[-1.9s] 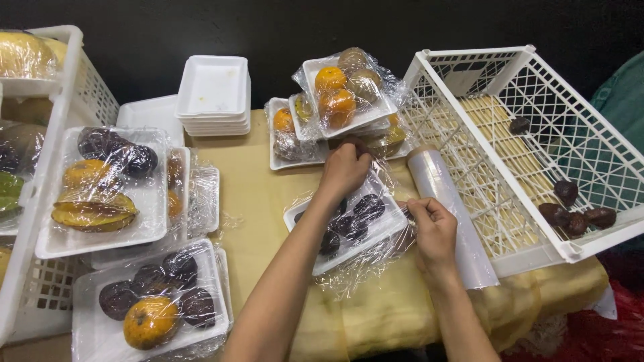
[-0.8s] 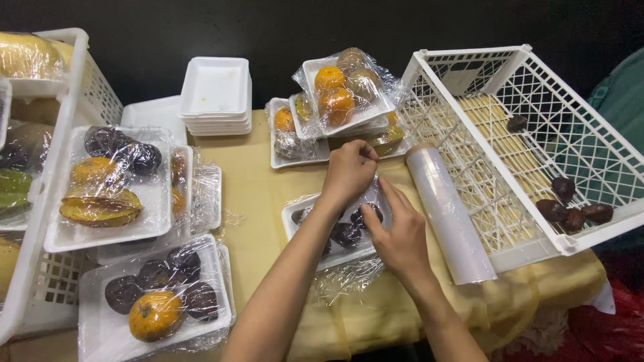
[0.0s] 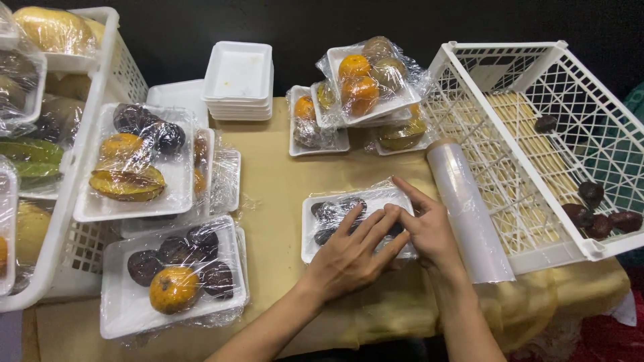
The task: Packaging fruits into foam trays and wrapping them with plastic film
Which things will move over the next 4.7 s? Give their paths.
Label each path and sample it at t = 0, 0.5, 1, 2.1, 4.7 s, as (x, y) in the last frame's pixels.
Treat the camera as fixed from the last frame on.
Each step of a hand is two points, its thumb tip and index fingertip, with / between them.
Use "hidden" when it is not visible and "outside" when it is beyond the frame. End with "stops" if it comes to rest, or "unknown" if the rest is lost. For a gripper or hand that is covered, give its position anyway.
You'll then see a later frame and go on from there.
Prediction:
film-wrapped tray of dark fruits: (357, 225) (374, 193) (351, 196) (342, 238) (180, 272)
left hand: (403, 259)/(407, 233) (362, 265)/(339, 232) (323, 203)/(298, 179) (316, 238)/(316, 210) (187, 279)/(191, 261)
right hand: (389, 205)/(394, 179) (412, 201)/(451, 173) (375, 232)/(405, 205) (375, 232)/(359, 209) (358, 168)/(352, 163)

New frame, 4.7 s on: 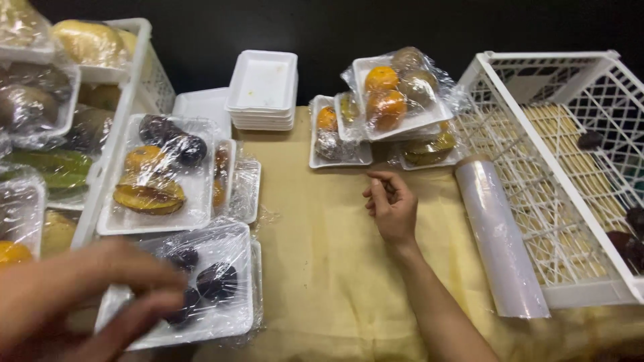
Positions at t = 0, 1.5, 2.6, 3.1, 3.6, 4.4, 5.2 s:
white foam tray: (262, 81) (270, 66) (318, 203) (384, 236) (372, 237) stops
left hand: (181, 305)/(187, 285) (251, 84)/(255, 85) (367, 274)/(373, 276) (353, 222)/(353, 203) (340, 224)/(333, 196) stops
right hand: (374, 181)/(368, 175) (378, 179)/(372, 172) (402, 228)/(383, 251) (423, 192)/(416, 211) (420, 202)/(423, 179) (601, 241)/(608, 226) (619, 260)/(626, 239)

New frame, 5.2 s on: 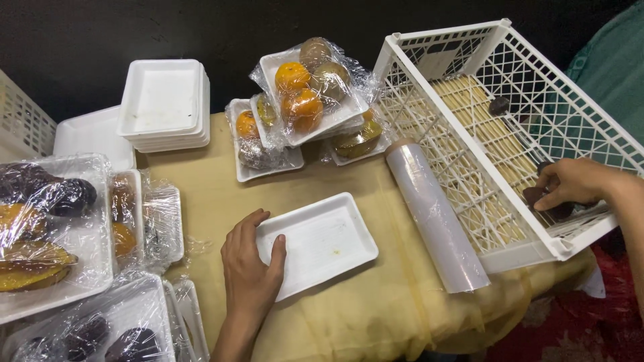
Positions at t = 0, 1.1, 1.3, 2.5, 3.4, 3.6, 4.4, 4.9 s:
dark purple fruit: (538, 198) (291, 243) (276, 241) (272, 248) stops
dark purple fruit: (545, 170) (545, 170) (545, 170) (545, 170) (542, 165) (524, 120) (306, 225) (292, 236)
left hand: (278, 239)/(267, 216) (246, 233)/(255, 214) (251, 234)/(259, 215) (264, 235)/(267, 216) (264, 234)/(265, 215) (263, 233)/(265, 215) (296, 251)/(286, 221) (297, 255)/(287, 220)
right hand: (536, 210)/(539, 190) (298, 262)/(290, 229) (272, 259)/(280, 233) (572, 123)/(586, 113) (530, 164)/(543, 157) (537, 118)/(529, 104) (302, 235)/(307, 211) (294, 246)/(294, 214)

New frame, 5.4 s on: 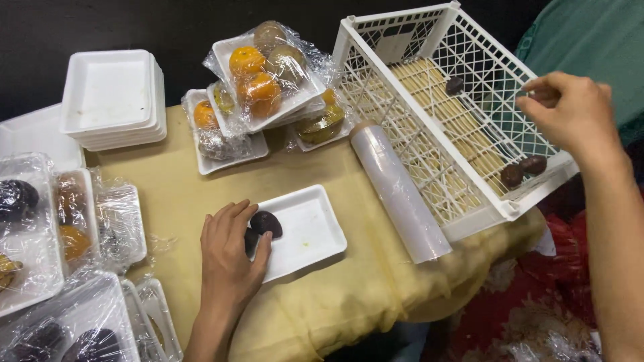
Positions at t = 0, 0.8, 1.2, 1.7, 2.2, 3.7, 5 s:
dark purple fruit: (533, 165) (528, 166) (522, 157) (446, 132) (290, 211) (288, 216) (288, 216)
dark purple fruit: (512, 176) (512, 176) (512, 176) (512, 176) (512, 176) hidden (508, 120)
left hand: (266, 235)/(256, 208) (281, 233)/(278, 209) (279, 234)/(276, 209) (304, 242)/(301, 215) (276, 264)/(264, 224) (274, 248)/(265, 223) (287, 250)/(280, 226)
right hand: (519, 101)/(526, 94) (534, 169)/(542, 158) (526, 158)/(534, 148) (460, 140)/(445, 121) (297, 222)/(293, 202) (449, 140)/(451, 122) (507, 139)/(508, 107)

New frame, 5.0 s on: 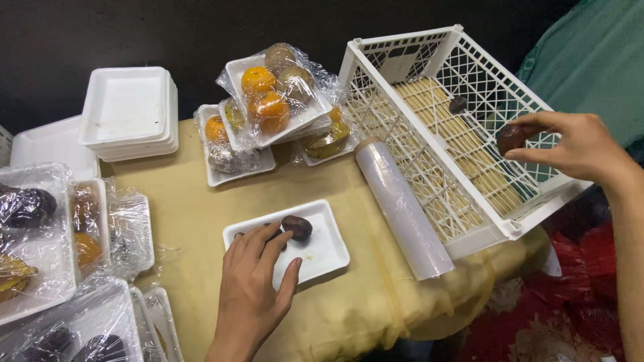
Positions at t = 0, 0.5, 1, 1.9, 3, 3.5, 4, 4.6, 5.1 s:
dark purple fruit: (511, 139) (453, 181) (338, 238) (261, 268) (246, 281) stops
roll of plastic film: (404, 209) (404, 209) (404, 209) (404, 209) (380, 217) (389, 212) (378, 222) (340, 249) (319, 252)
left hand: (295, 260)/(290, 236) (300, 264)/(292, 237) (258, 263)/(252, 234) (247, 270)/(238, 236) (251, 265)/(234, 235) (265, 231)/(254, 202) (244, 229)/(245, 209) (265, 240)/(268, 223) (288, 240)/(291, 233)
right hand: (510, 157)/(512, 126) (464, 204)/(443, 148) (365, 251)/(348, 197) (283, 275)/(262, 249) (396, 202)/(384, 185) (396, 197)/(397, 180) (376, 223)/(383, 189) (356, 263)/(348, 214) (325, 275)/(333, 216)

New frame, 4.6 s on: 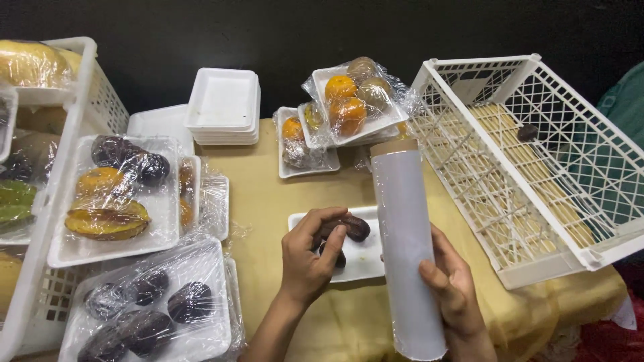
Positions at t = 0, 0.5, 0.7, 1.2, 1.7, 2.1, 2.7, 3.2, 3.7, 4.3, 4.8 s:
roll of plastic film: (408, 249) (390, 248) (389, 247) (383, 254) (382, 254) (387, 250) (393, 245) (389, 246) (393, 243) (396, 245) (401, 232)
left hand: (342, 228)/(345, 213) (364, 230)/(366, 225) (356, 225)/(359, 228) (351, 215)/(349, 203) (339, 214)/(346, 219) (331, 223)/(336, 229) (365, 242)/(364, 239) (356, 238)/(356, 245) (350, 256)/(364, 243) (355, 259)/(358, 262) (349, 254)/(350, 236)
right hand: (425, 264)/(415, 220) (396, 269)/(402, 219) (396, 265)/(408, 220) (393, 273)/(402, 226) (387, 283)/(401, 228) (391, 282)/(404, 229) (402, 261)/(397, 222) (397, 257)/(397, 213) (415, 247)/(385, 223) (416, 251)/(383, 223) (409, 245)/(412, 202)

